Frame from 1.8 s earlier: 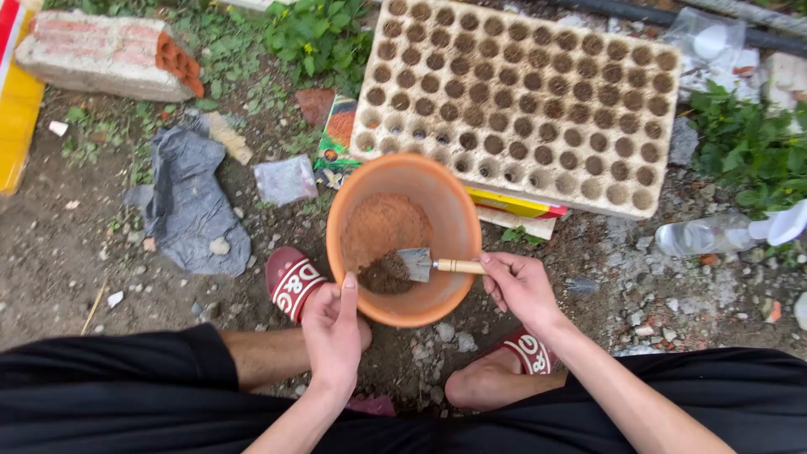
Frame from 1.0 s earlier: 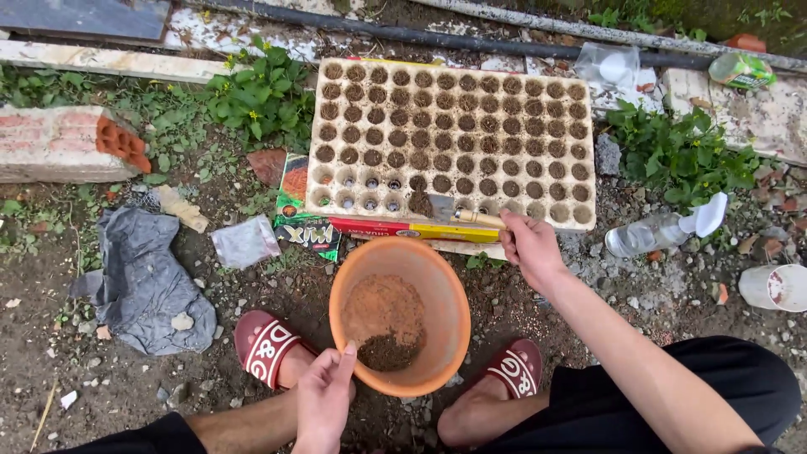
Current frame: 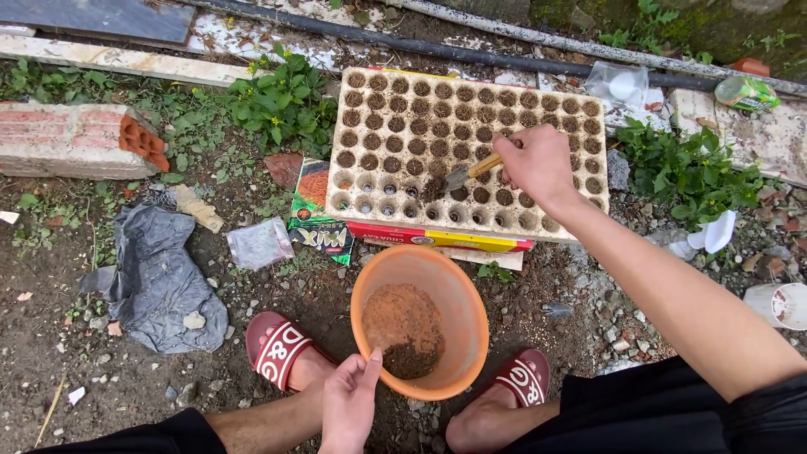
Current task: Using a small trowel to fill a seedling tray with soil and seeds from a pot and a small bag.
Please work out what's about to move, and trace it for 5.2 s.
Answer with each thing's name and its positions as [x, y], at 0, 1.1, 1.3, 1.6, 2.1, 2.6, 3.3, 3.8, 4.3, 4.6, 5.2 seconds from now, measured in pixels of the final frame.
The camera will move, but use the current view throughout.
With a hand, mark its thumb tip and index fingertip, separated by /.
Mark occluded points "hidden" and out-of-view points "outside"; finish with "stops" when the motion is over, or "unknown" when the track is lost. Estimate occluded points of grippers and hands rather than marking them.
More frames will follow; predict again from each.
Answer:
small wooden-handled trowel: [472, 173] [460, 218] [465, 205] [482, 188] [478, 194] [478, 195] [468, 194] [488, 199] [478, 194] [474, 194] [482, 193]
right hand: [502, 145]/[498, 164] [491, 234]/[488, 218] [491, 221]/[490, 208] [516, 198]/[508, 194] [516, 192]/[505, 200] [515, 198]/[507, 204] [507, 194]/[496, 201] [528, 205]/[519, 206] [517, 197]/[504, 200] [509, 194]/[500, 198] [522, 191]/[510, 191]

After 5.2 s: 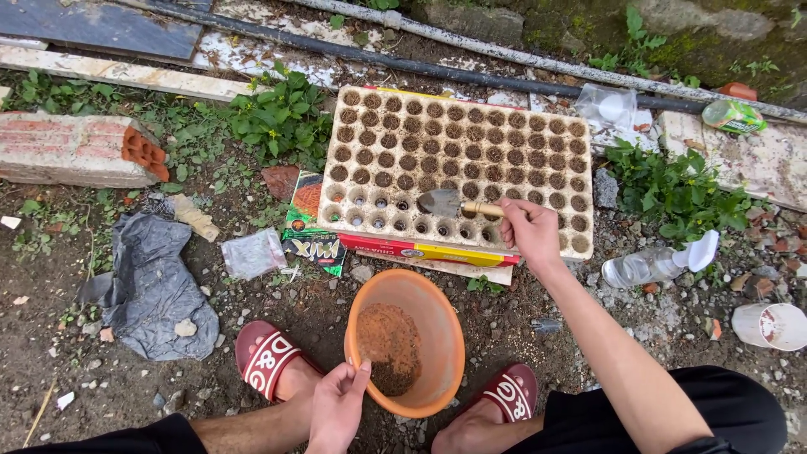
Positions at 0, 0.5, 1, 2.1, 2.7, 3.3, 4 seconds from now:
small wooden-handled trowel: [467, 206] [465, 226] [418, 235] [442, 222] [452, 218] [456, 185] [451, 189]
right hand: [505, 204]/[493, 204] [483, 244]/[462, 251] [409, 253]/[390, 261] [457, 251]/[458, 260] [464, 244]/[461, 252] [436, 193]/[436, 194] [432, 198]/[436, 204]

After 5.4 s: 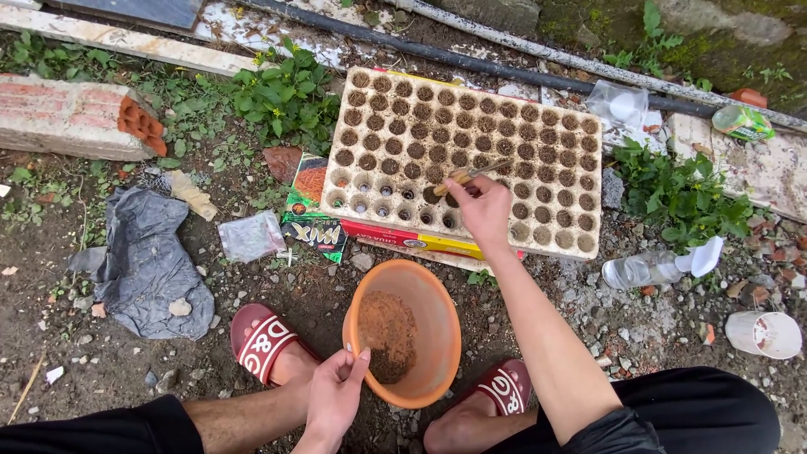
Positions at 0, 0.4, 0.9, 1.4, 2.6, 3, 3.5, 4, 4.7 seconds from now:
small wooden-handled trowel: [469, 175] [457, 185] [452, 179] [464, 169] [453, 183] [460, 181] [454, 183] [447, 183] [457, 187]
right hand: [451, 181]/[453, 189] [440, 190]/[443, 192] [434, 183]/[435, 182] [447, 174]/[450, 186] [440, 182]/[443, 180] [442, 189]/[445, 195] [438, 187]/[440, 188] [432, 193]/[434, 187] [444, 195]/[451, 204]

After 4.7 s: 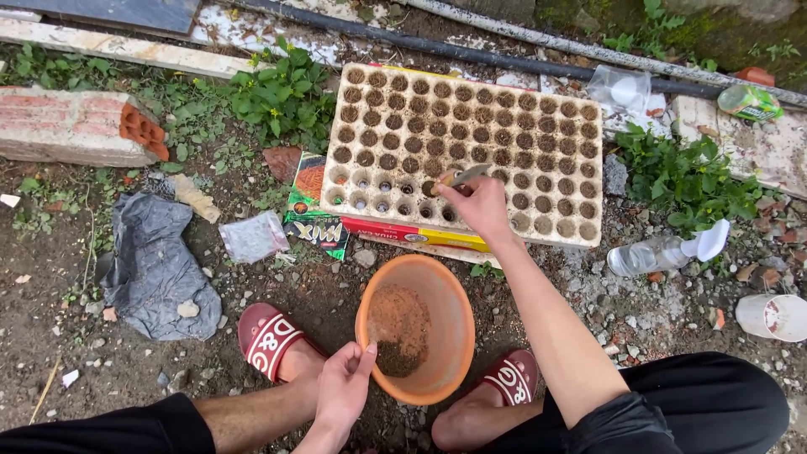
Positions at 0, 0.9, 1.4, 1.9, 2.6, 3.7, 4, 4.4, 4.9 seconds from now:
orange plastic pot: [415, 329] [430, 337] [424, 337] [424, 343] stops
small wooden-handled trowel: [454, 178] [481, 235] [510, 248] [541, 230] [514, 247] [609, 201] [656, 216] [622, 239] [622, 241]
left hand: [371, 349]/[371, 374] [382, 353]/[382, 372] [374, 334]/[346, 323] [362, 337]/[370, 331] [381, 347]/[384, 366] [303, 205]/[307, 219] [309, 196]/[304, 212] [316, 162]/[309, 179] [312, 175]/[305, 200]
right hand: [441, 186]/[449, 196] [476, 256]/[477, 265] [498, 261]/[491, 262] [520, 243]/[515, 236] [497, 262]/[490, 257] [573, 213]/[558, 220] [609, 230]/[607, 249] [591, 241]/[605, 256] [591, 239]/[603, 255]

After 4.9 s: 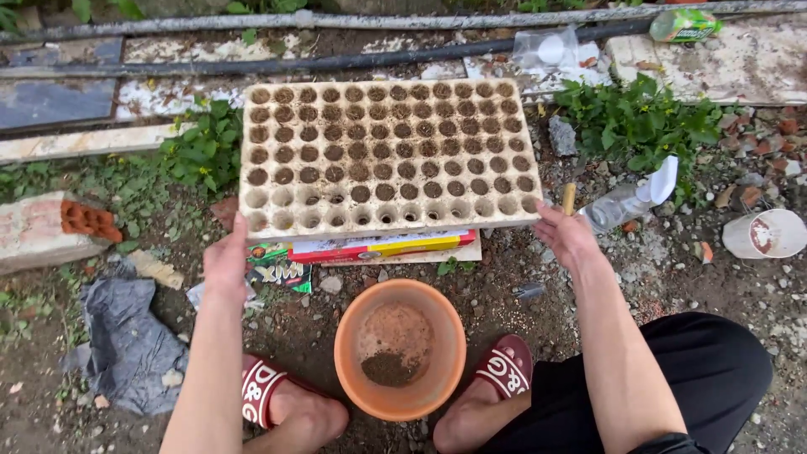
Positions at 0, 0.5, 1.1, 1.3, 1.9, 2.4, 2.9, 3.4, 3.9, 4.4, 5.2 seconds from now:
small wooden-handled trowel: [569, 194] [571, 193] [573, 181] [579, 178] [474, 211] [386, 305] [398, 307] [424, 296] [401, 302] stops
white foam seedling tray: [388, 158] [399, 159] [397, 159] [398, 160] [367, 162] stops
left hand: [239, 213]/[246, 237] [238, 233]/[245, 246] [269, 234]/[259, 225] [274, 233]/[263, 226] [277, 304]/[274, 324] [325, 320]/[315, 320] [338, 351]/[321, 342] [287, 343]/[280, 352] [337, 349]/[329, 350] [292, 313]/[298, 322] [286, 297]/[296, 326]
right hand: [538, 201]/[556, 212] [534, 205]/[558, 213] [532, 205]/[564, 215] [536, 199]/[567, 209] [479, 235]/[468, 249] [388, 328]/[383, 291] [386, 317]/[387, 310] [403, 291]/[414, 303] [394, 303]/[398, 293] [400, 281]/[413, 293] [391, 285]/[411, 298]

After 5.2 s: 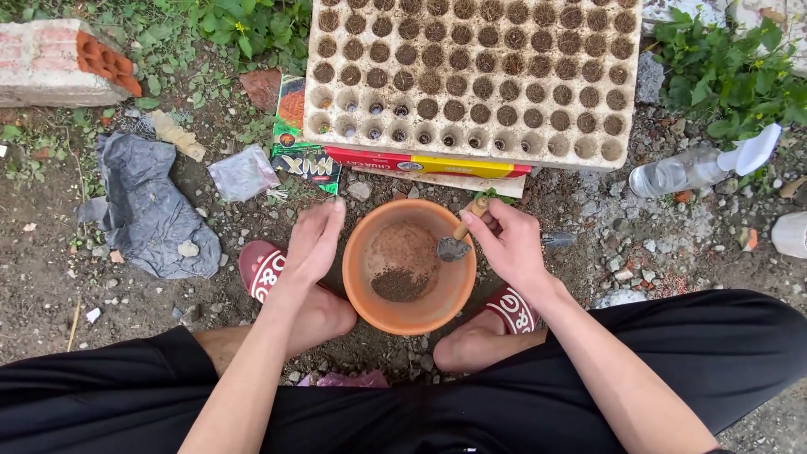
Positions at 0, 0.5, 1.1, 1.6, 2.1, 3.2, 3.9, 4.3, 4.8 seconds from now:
orange plastic pot: [409, 267] [409, 267] [408, 277] [403, 269] [399, 174] [369, 168] [326, 172] [384, 292] [394, 261]
small wooden-handled trowel: [463, 230] [464, 227] [460, 238] [468, 221] [443, 215] [420, 207] [425, 221] [424, 251] [419, 253]
left hand: [338, 200]/[341, 232] [351, 229]/[329, 201] [367, 261]/[354, 266] [348, 273]/[351, 279] [332, 233]/[341, 230] [319, 223]/[330, 246] [241, 206]/[265, 223] [320, 260]/[305, 294] [337, 257]/[329, 278]
right hand: [461, 213]/[479, 231] [464, 209]/[480, 228] [455, 212]/[475, 230] [470, 214]/[473, 219] [454, 246]/[455, 230] [452, 227]/[445, 212] [453, 264]/[450, 244] [441, 261]/[444, 243] [435, 252]/[429, 241]

